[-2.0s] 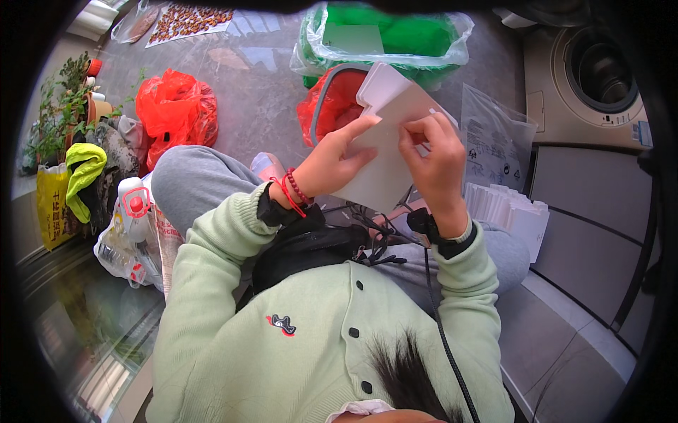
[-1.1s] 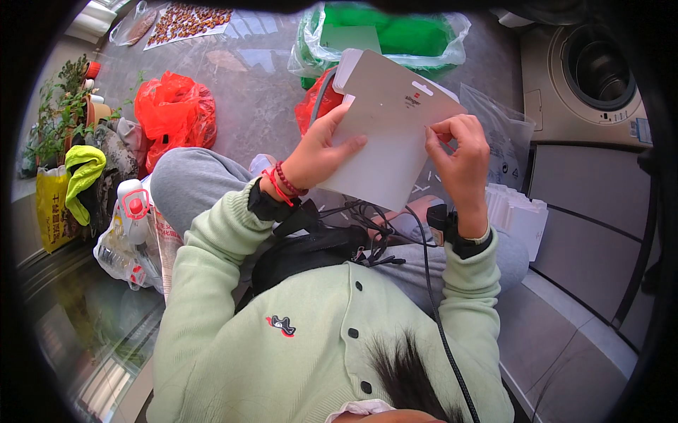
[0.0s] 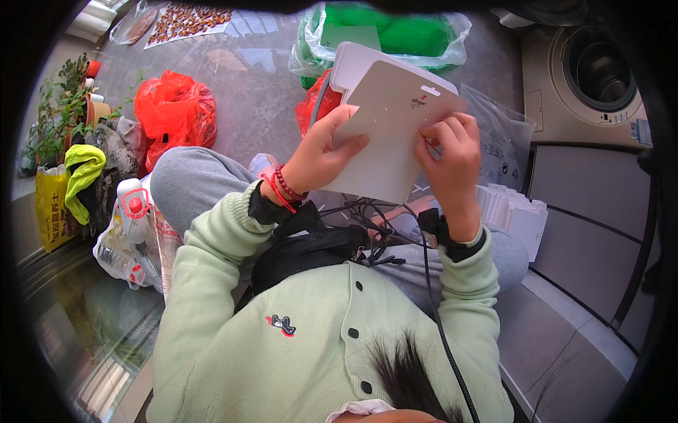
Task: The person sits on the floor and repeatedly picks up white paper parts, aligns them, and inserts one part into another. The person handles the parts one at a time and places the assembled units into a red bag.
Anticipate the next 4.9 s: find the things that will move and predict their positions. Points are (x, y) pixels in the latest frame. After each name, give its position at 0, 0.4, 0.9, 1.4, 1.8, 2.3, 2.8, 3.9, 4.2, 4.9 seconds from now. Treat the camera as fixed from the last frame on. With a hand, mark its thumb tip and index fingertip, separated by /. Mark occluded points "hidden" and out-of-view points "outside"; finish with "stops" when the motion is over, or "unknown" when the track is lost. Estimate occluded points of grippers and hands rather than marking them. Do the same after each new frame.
stack of white paper cards: (385, 122) (386, 117) (389, 121) (389, 123) (389, 123) (379, 108) (338, 51) (380, 109) (380, 106) (389, 135)
white paper card with logo: (390, 132) (388, 117) (391, 121) (391, 123) (391, 129) (386, 113) (387, 117) (428, 149) hidden hidden
white paper card with logo: hidden hidden hidden hidden hidden hidden hidden (380, 109) (380, 106) (389, 135)
left hand: (365, 141)/(371, 117) (356, 126)/(357, 96) (360, 128)/(358, 101) (360, 127)/(359, 103) (361, 132)/(362, 106) (354, 120)/(353, 94) (321, 101)/(323, 82) (344, 118)/(334, 67) (347, 121)/(332, 60) (362, 152)/(386, 97)
right hand: (422, 137)/(428, 136) (440, 127)/(444, 129) (428, 139)/(429, 137) (427, 144)/(429, 139) (432, 146)/(432, 140) (436, 125)/(439, 124) (433, 126)/(434, 129) (442, 142)/(441, 140) (432, 142)/(431, 142) (408, 141)/(415, 139)

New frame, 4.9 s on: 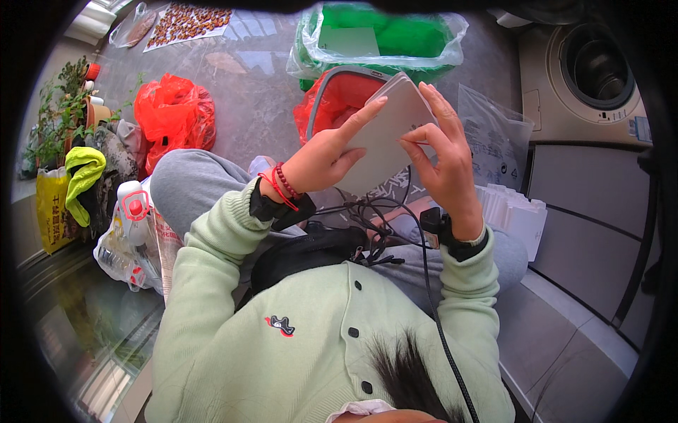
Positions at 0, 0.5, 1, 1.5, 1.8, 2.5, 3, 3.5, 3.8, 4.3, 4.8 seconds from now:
stack of white paper cards: (386, 135) (386, 140) (385, 118) (383, 122) (381, 119) (383, 116) (357, 103) (379, 117) (384, 123) (387, 133) (386, 138)
white paper card with logo: (386, 135) (386, 140) (383, 144) (381, 147) (378, 138) (384, 116) (451, 103) (437, 147) hidden hidden hidden
white paper card with logo: hidden hidden hidden hidden hidden hidden (357, 103) (379, 117) (384, 123) (387, 133) (386, 138)
left hand: (359, 153)/(382, 98) (359, 155)/(382, 101) (353, 146)/(365, 127) (354, 148)/(367, 133) (348, 140)/(358, 123) (351, 124)/(351, 97) (338, 113)/(328, 71) (347, 120)/(341, 76) (353, 130)/(342, 76) (361, 151)/(375, 96) (363, 154)/(373, 97)
right hand: (404, 141)/(411, 139) (404, 144)/(410, 140) (441, 128)/(437, 123) (428, 138)/(430, 130) (439, 131)/(441, 115) (426, 126)/(424, 118) (488, 116)/(490, 113) (452, 123)/(441, 117) (443, 136)/(429, 123) (425, 127)/(429, 92) (416, 132)/(419, 97)

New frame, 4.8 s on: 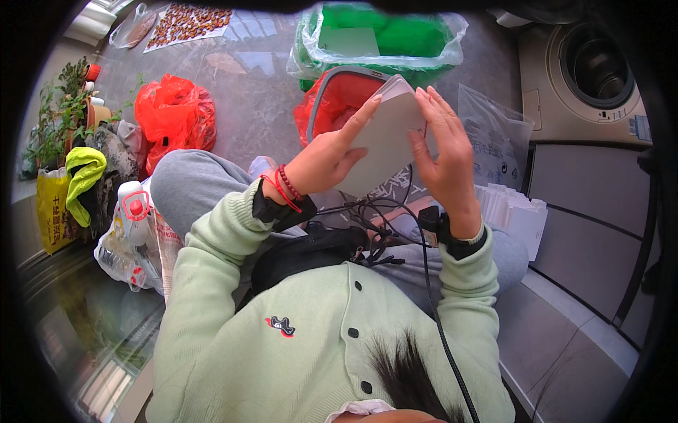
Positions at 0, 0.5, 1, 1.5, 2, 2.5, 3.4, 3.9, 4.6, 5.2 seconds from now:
stack of white paper cards: (386, 137) (388, 121) (381, 119) (378, 126) (378, 137) (377, 138) (380, 139) (381, 139) (382, 132) (381, 128)
left hand: (363, 154)/(372, 97) (357, 150)/(367, 125) (348, 138)/(355, 117) (353, 131)/(358, 108) (366, 149)/(373, 117) (365, 152)/(369, 117) (368, 154)/(371, 118) (366, 153)/(367, 117) (360, 143)/(363, 108) (359, 141)/(362, 107)
right hand: (416, 131)/(419, 96) (431, 137)/(433, 128) (452, 126)/(449, 109) (407, 129)/(405, 124) (385, 136)/(389, 133) (385, 136)/(390, 134) (396, 128)/(404, 128) (396, 130)/(404, 129) (423, 128)/(432, 132) (422, 129)/(430, 130)

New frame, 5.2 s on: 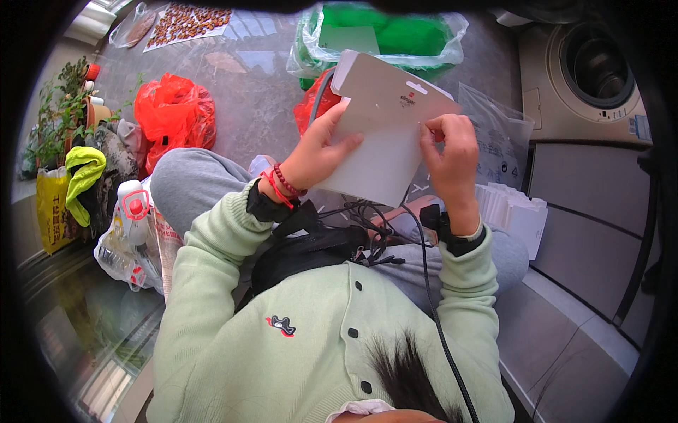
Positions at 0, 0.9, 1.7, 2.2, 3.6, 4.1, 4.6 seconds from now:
stack of white paper cards: (381, 127) (378, 120) (382, 122) (382, 125) (392, 103) (394, 105) (397, 111)
white paper card with logo: (383, 129) (382, 128) (383, 122) (384, 127) (392, 128) (406, 152) (403, 165)
left hand: (360, 140)/(363, 105) (359, 139)/(365, 109) (354, 127)/(355, 102) (354, 128)/(356, 105) (360, 145)/(366, 125) (355, 145)/(371, 132) (362, 151)/(369, 142)
right hand: (423, 128)/(431, 129) (415, 132)/(420, 132) (429, 137)/(429, 137) (418, 147)/(418, 144) (425, 126)/(433, 127) (465, 120)/(455, 121) (442, 126)/(433, 138)

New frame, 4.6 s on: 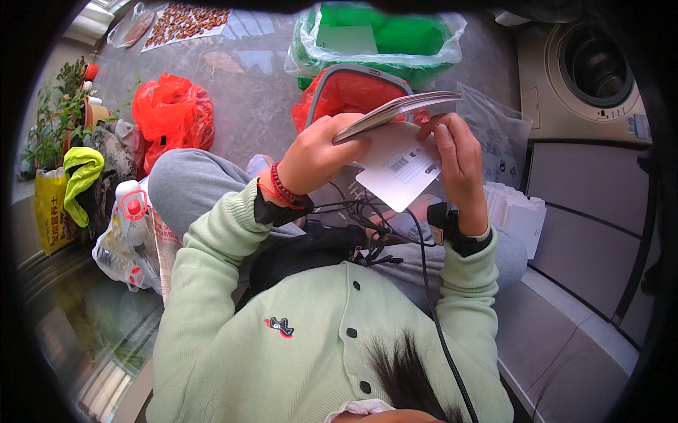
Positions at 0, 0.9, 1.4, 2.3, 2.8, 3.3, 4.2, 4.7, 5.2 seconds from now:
stack of white paper cards: (394, 110) (375, 100) (351, 104) (370, 109) (377, 108) (382, 130) (384, 135) (386, 117) (382, 121)
white paper card with logo: (400, 164) (375, 113) (389, 119) (441, 125) hidden hidden hidden hidden hidden
white paper card with logo: hidden hidden (326, 68) (370, 109) (377, 108) (382, 130) (384, 135) (382, 143) (380, 142)
left hand: (359, 150)/(366, 142) (344, 124)/(347, 99) (346, 119)/(347, 92) (344, 112)/(336, 72) (350, 125)/(329, 66) (358, 148)/(371, 90) (358, 153)/(375, 96) (354, 145)/(364, 124) (353, 147)/(366, 126)
right hand: (440, 125)/(430, 137) (443, 124)/(435, 128) (442, 113)/(435, 119) (456, 118)/(444, 121) (433, 124)/(428, 132) (406, 135)/(411, 134) (399, 143)/(405, 141) (438, 127)/(431, 119) (425, 133)/(422, 119)

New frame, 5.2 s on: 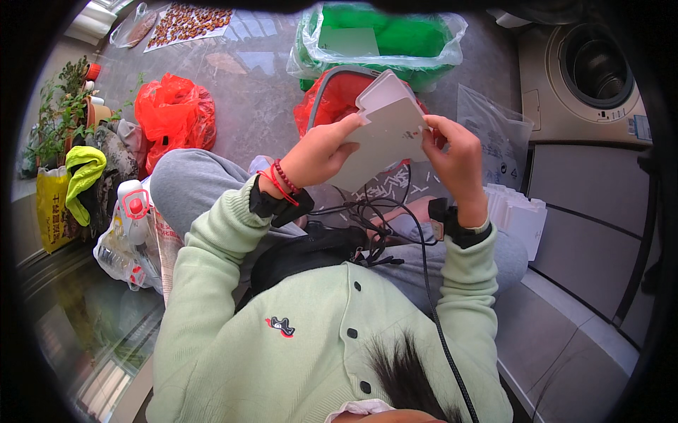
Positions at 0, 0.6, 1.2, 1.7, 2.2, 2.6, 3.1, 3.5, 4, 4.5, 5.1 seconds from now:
stack of white paper cards: (383, 122) (384, 125) (378, 128) (363, 102) (375, 114) (382, 111) (387, 98) (380, 91) (396, 112) (399, 114) (387, 82)
white paper card with logo: (381, 143) (379, 146) (380, 130) (363, 102) (376, 114) (382, 119) (384, 125) (379, 120) (398, 164) (396, 168) (397, 132)
left hand: (354, 148)/(367, 127) (355, 151)/(368, 127) (347, 135)/(353, 107) (337, 112)/(336, 87) (347, 124)/(349, 96) (350, 131)/(355, 104) (351, 138)/(355, 119) (343, 125)/(347, 109) (360, 147)/(371, 136) (357, 150)/(368, 142) (338, 133)/(353, 120)
right hand: (426, 134)/(423, 120) (422, 139)/(416, 122) (461, 113)/(459, 104) (438, 115)/(433, 116) (430, 118)/(428, 118) (422, 121)/(425, 126) (422, 121)/(427, 127) (463, 117)/(466, 120) (448, 130)/(447, 132) (445, 132)/(442, 136) (476, 121)/(468, 116)

